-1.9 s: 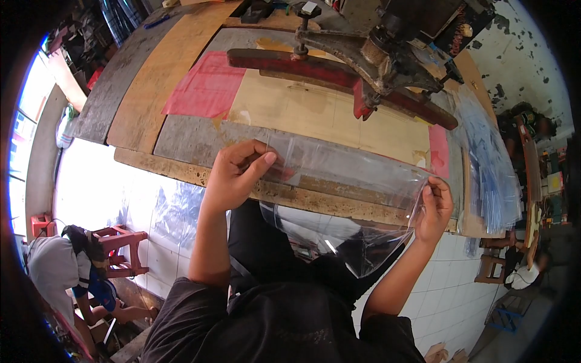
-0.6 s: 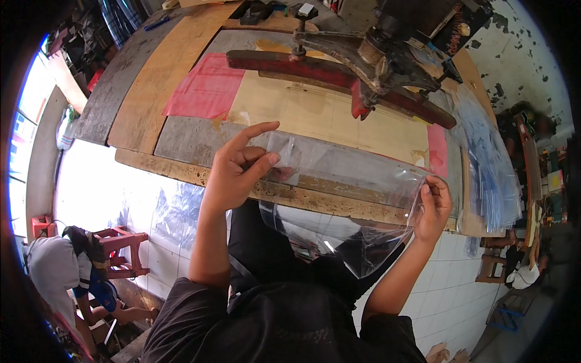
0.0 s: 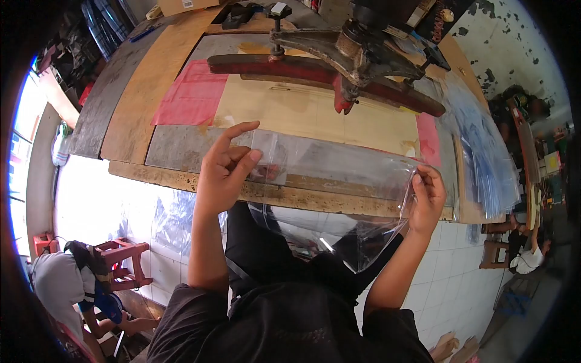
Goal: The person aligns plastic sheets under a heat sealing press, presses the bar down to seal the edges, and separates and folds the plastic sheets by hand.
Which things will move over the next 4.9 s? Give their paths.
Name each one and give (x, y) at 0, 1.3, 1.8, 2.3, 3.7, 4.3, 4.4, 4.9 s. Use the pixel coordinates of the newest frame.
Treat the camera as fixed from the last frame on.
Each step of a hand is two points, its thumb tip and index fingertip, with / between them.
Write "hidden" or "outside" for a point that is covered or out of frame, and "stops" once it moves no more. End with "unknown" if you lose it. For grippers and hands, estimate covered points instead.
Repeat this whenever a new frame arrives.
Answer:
clear plastic sheet: (331, 192) (333, 199) (332, 206) (332, 203) (337, 191) stops
left hand: (257, 154)/(253, 125) (255, 149)/(257, 128) (257, 149)/(257, 130) (256, 150)/(252, 132) (262, 159)/(258, 165) stops

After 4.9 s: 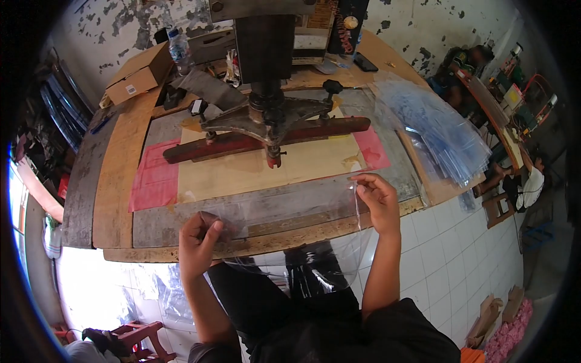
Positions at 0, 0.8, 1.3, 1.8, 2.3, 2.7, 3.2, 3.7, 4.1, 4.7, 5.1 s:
left hand: (219, 221)/(218, 229) (220, 221)/(217, 229) (220, 219)/(217, 209) (223, 221)/(213, 198) (222, 221)/(212, 198) (223, 221)/(211, 195) stops

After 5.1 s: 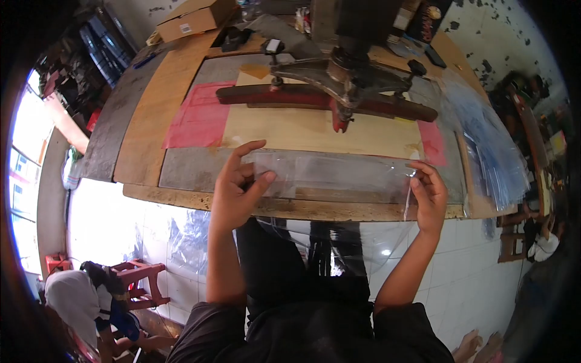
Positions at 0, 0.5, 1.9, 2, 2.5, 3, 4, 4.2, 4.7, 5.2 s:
clear plastic sheet: (333, 207) (335, 206) (337, 204) (337, 203) (337, 207) (335, 205) (334, 255) (334, 259) (334, 244) (338, 224)
left hand: (273, 175)/(262, 143) (270, 174)/(265, 153) (271, 172)/(269, 166) (271, 171)/(269, 166) (270, 171)/(270, 168) (267, 167)/(265, 169) (180, 186)/(189, 182) (172, 195)/(184, 190) (184, 192)/(188, 185) (212, 167)/(213, 161)
right hand: (412, 178)/(413, 164) (412, 179)/(412, 164) (412, 183)/(414, 182) (413, 182)/(414, 180) (414, 181)/(414, 175) (414, 178)/(411, 175) (450, 243)/(454, 222) (436, 246)/(448, 213) (445, 214)/(448, 205) (446, 190)/(443, 189)

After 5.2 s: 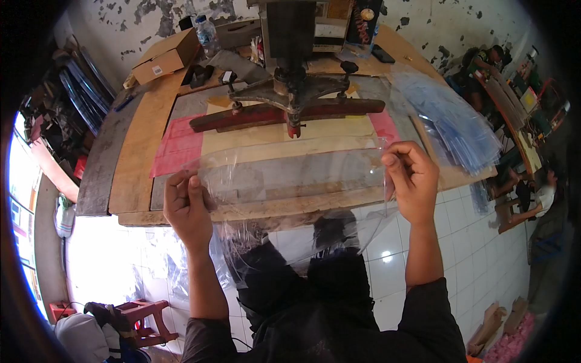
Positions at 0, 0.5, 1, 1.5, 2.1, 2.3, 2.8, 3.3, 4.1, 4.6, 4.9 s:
clear plastic sheet: (294, 201) (297, 195) (297, 173) (300, 165) (306, 163) (306, 161) (307, 161) (307, 160) (307, 158) (304, 158) (302, 159)
left hand: (192, 176)/(192, 171) (232, 157)/(231, 154) (238, 150)/(238, 141) (248, 161)/(252, 139) (251, 162)/(255, 137) (254, 161)/(256, 137) (257, 160)/(255, 137) (258, 161)/(255, 136) (259, 158)/(255, 133) stops
right hand: (382, 154)/(384, 156) (351, 141)/(355, 139) (345, 131)/(344, 126) (337, 152)/(337, 131) (344, 150)/(340, 126) (342, 150)/(335, 125) (336, 153)/(329, 125) (338, 150)/(342, 122) stops

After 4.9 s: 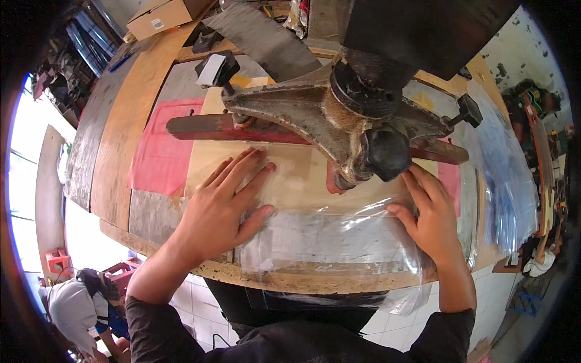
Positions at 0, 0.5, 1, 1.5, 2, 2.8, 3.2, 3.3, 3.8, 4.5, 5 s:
clear plastic sheet: (336, 227) (330, 228) (324, 229) (324, 229) (324, 229) (322, 228) (323, 229) (323, 229) (339, 232) stops
left hand: (265, 207)/(270, 166) (243, 205)/(267, 163) (237, 210)/(261, 182) (229, 212)/(246, 189) (226, 209)/(243, 181) (244, 209)/(249, 178) (244, 210)/(248, 178) (244, 211)/(249, 176) (246, 212)/(257, 164) unknown

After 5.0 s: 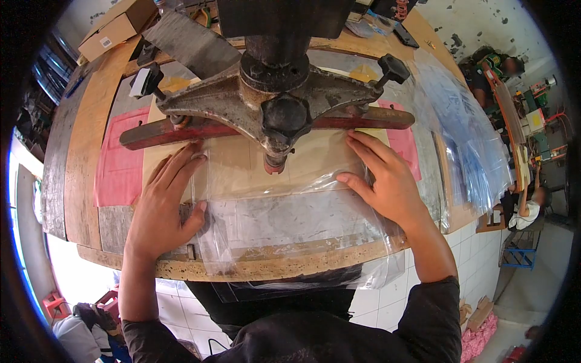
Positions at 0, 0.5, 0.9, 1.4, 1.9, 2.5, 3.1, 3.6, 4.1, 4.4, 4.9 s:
clear plastic sheet: (290, 212) (290, 212) (290, 211) (290, 211) (289, 211) (290, 212) (300, 230) (306, 244) (305, 229) (305, 232) (307, 235)
left hand: (195, 206)/(199, 158) (196, 206)/(198, 160) (196, 207)/(198, 159) (195, 206)/(197, 158) (196, 207)/(197, 159) (197, 206)/(199, 160) (197, 208)/(196, 164) (196, 231)/(186, 199) (176, 260)/(169, 246) (172, 257)/(165, 246) (169, 254)/(166, 245)
right hand: (340, 181)/(355, 143) (343, 180)/(354, 146) (341, 181)/(355, 145) (342, 180)/(355, 145) (337, 181)/(326, 146) (337, 181)/(327, 145) (347, 183)/(344, 159) (386, 193)/(376, 178) (419, 209)/(414, 197) (421, 210)/(417, 202) (421, 209)/(417, 203)

